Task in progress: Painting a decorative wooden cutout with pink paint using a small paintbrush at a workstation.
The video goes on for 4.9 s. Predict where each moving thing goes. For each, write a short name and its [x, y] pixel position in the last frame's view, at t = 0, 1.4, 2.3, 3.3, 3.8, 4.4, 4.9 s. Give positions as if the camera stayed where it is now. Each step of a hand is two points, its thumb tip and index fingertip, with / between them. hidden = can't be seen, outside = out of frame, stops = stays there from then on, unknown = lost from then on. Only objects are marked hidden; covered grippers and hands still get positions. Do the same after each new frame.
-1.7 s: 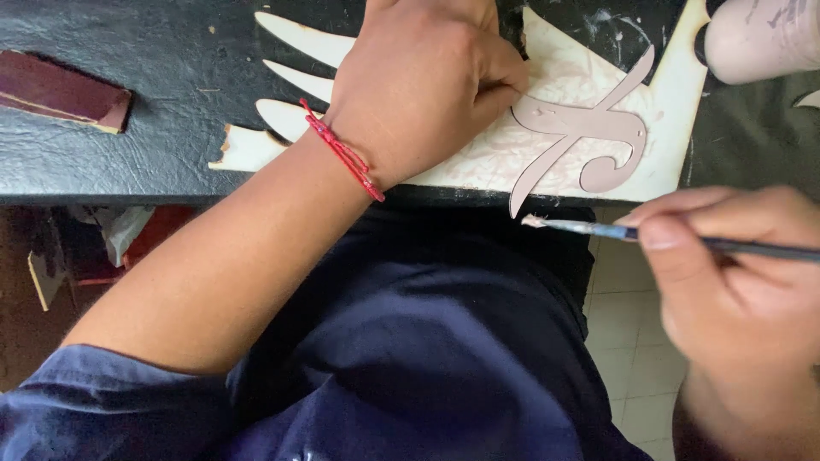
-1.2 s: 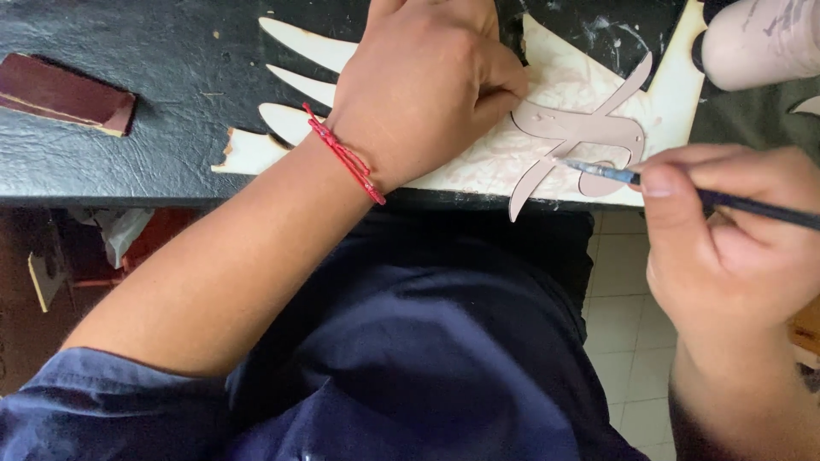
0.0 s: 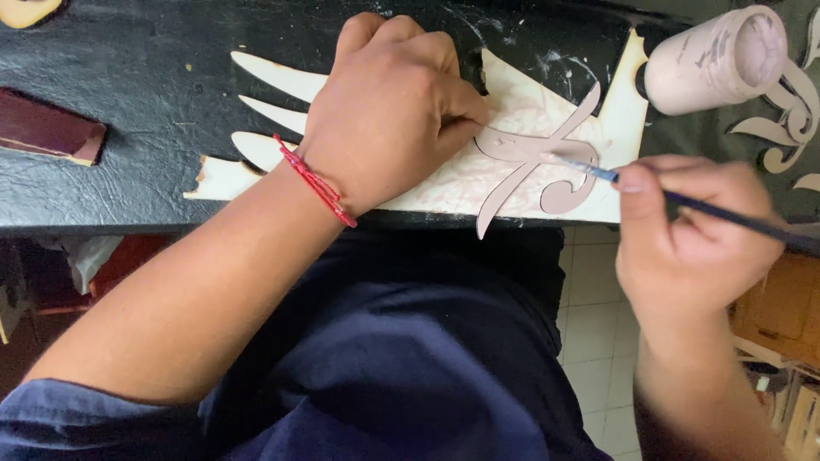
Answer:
small black-handled paintbrush: [692, 204] [712, 124] [649, 60] [619, 70] [568, 243] [549, 248] [694, 148]
left hand: [472, 113]/[464, 143] [491, 266]/[476, 215] [491, 248]/[461, 215] [489, 249]/[472, 209] [492, 246]/[478, 203] stops
right hand: [637, 154]/[651, 179] [653, 111]/[677, 116] [581, 71]/[605, 78] [547, 93]/[552, 97] [538, 211]/[554, 229] [546, 220]/[533, 249] [604, 147]/[605, 140]

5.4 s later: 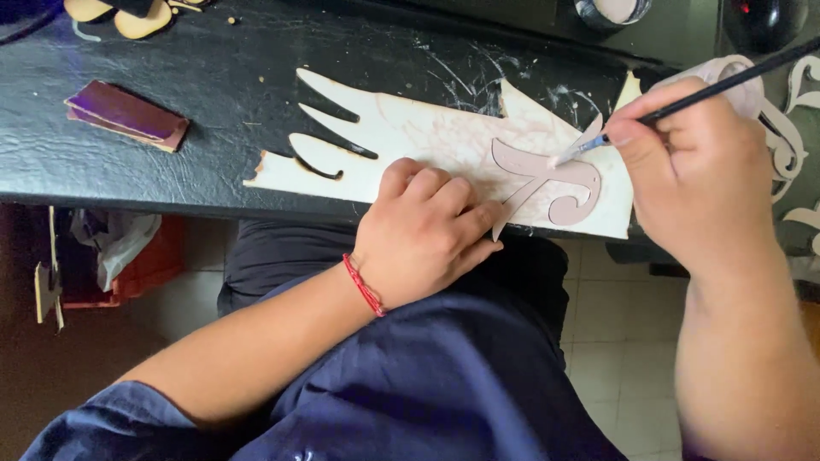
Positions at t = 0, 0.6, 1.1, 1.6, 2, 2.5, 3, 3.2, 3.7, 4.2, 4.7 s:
small black-handled paintbrush: [685, 101] [654, 64] [623, 61] [619, 70] [664, 121] [704, 141] [697, 131] [663, 136] [699, 96] [587, 88] [645, 107]
right hand: [612, 120]/[619, 122] [570, 85]/[577, 85] [548, 89]/[556, 98] [552, 88]/[564, 97] [577, 117]/[582, 121] [637, 143]/[639, 144] [601, 131]/[614, 134] [586, 151]/[595, 145] [609, 106]/[625, 105] [522, 121]/[530, 121] [580, 137]/[584, 137]

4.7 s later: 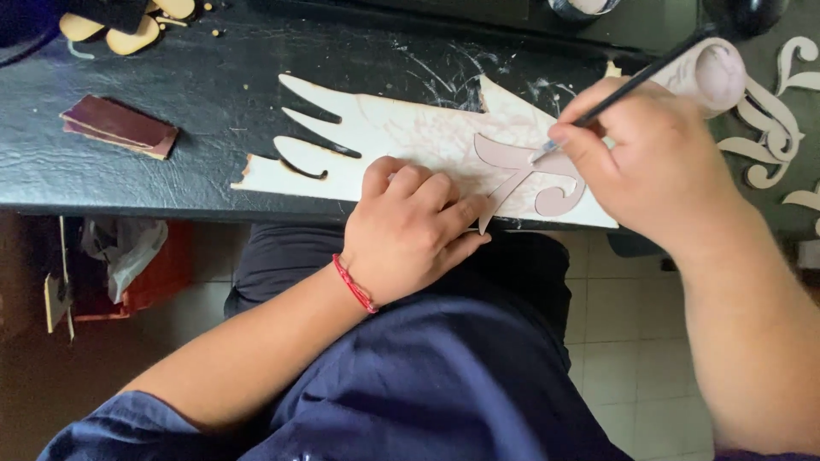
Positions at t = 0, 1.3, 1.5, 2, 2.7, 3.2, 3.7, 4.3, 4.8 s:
small black-handled paintbrush: [619, 93] [638, 92] [596, 96] [595, 97] [638, 85] [548, 66] [553, 68] [783, 92] [746, 300]
left hand: [490, 236]/[481, 200] [492, 236]/[484, 197] [492, 237]/[480, 200] [493, 236]/[484, 197] [492, 238]/[483, 199] [491, 239]/[475, 206] [492, 239]/[476, 203] [485, 233]/[483, 200] [474, 244]/[475, 214]
right hand: [558, 126]/[562, 127] [577, 134]/[577, 131] [533, 134]/[538, 129] [547, 134]/[554, 131] [597, 98]/[601, 102] [507, 94]/[513, 91] [512, 106]/[522, 104] outside/[769, 94] [776, 312]/[740, 315]

